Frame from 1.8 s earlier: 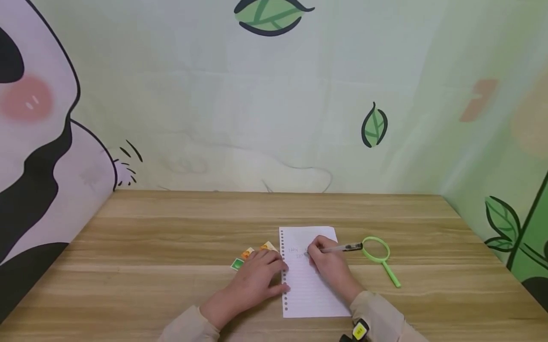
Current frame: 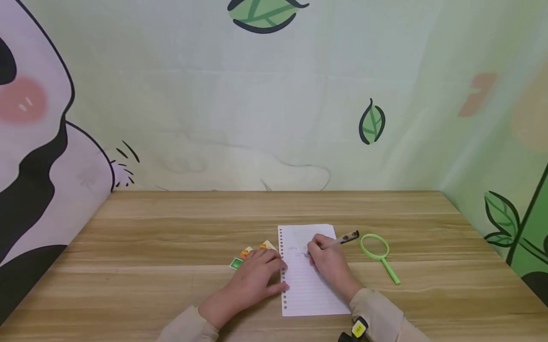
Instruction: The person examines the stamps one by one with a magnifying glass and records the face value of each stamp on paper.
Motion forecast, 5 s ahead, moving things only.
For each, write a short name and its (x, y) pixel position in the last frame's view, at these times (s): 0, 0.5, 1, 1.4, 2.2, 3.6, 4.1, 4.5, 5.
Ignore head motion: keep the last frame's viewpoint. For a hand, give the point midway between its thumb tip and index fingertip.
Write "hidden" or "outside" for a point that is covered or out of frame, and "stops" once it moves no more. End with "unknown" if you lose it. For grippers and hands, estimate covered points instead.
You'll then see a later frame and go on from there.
black and clear pen: (332, 244) (332, 246) (334, 245) (334, 245) (340, 242) (363, 251) (378, 248) (356, 259) (354, 264)
right hand: (304, 243) (303, 243) (305, 242) (305, 241) (309, 232) (327, 236) (335, 237) (342, 236) (345, 232)

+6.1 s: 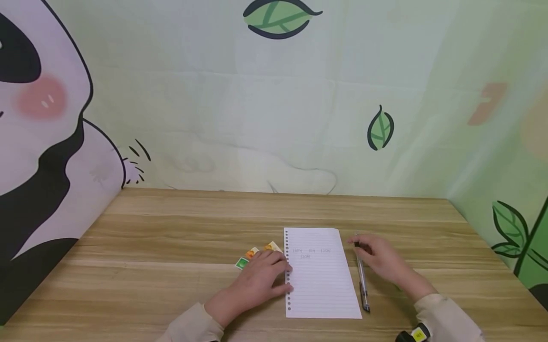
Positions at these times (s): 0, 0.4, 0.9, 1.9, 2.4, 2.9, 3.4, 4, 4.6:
green magnifying glass: (387, 265) (387, 265) (387, 265) (387, 265) (387, 265) (388, 264) (388, 264) (389, 253) (352, 247)
left hand: (287, 270) (287, 270) (287, 270) (287, 267) (274, 254) (256, 260) (248, 276) stops
right hand: (342, 240) (340, 240) (340, 243) (356, 245) (378, 257) (377, 266) (380, 268) (382, 259) (351, 252)

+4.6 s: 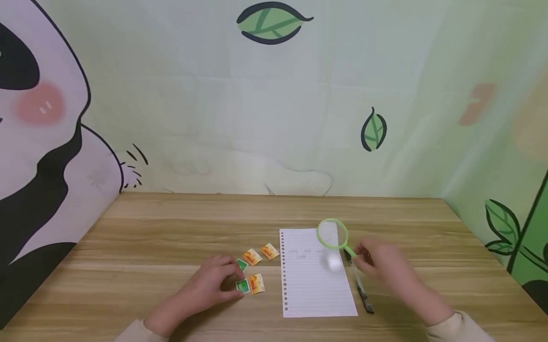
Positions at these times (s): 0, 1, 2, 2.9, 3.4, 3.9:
green magnifying glass: (344, 246) (273, 283) (263, 300) (263, 299) (281, 270) (325, 244)
left hand: (243, 279) (242, 278) (243, 278) (243, 277) (246, 273) (263, 266)
right hand: (345, 252) (284, 279) (274, 293) (275, 292) (292, 268) (327, 250)

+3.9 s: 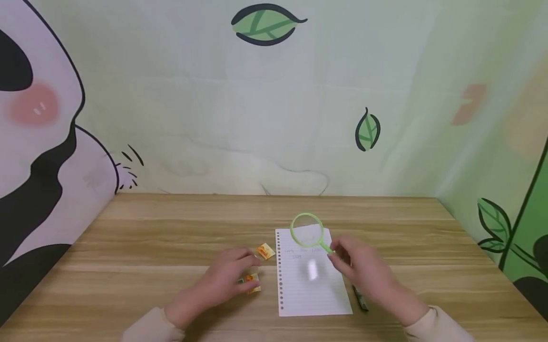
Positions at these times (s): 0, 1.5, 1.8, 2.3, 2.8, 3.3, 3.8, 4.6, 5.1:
black and clear pen: (355, 289) (355, 289) (355, 289) (355, 289) (355, 289) (355, 289) (348, 272) (350, 268) (349, 253)
green magnifying glass: (320, 243) (375, 260) stops
left hand: (259, 266) (278, 272) stops
right hand: (322, 249) (369, 265) (369, 267) (369, 262) (354, 258) (340, 258) (335, 259) (336, 254) (335, 244)

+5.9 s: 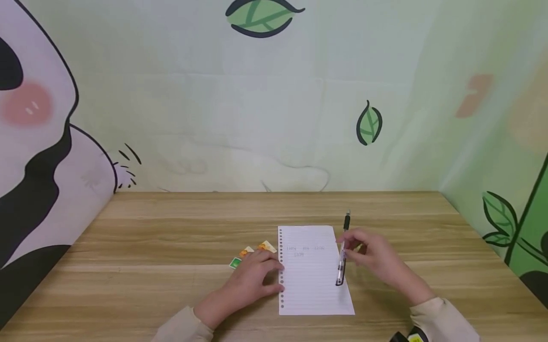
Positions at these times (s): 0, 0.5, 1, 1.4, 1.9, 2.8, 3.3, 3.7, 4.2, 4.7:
black and clear pen: (343, 249) (360, 241) (362, 240) (369, 239) (364, 240) (347, 249) (345, 249) (347, 249) stops
right hand: (333, 242) (336, 234) (335, 230) (333, 228) (323, 230) (312, 244) (313, 245) (314, 245) stops

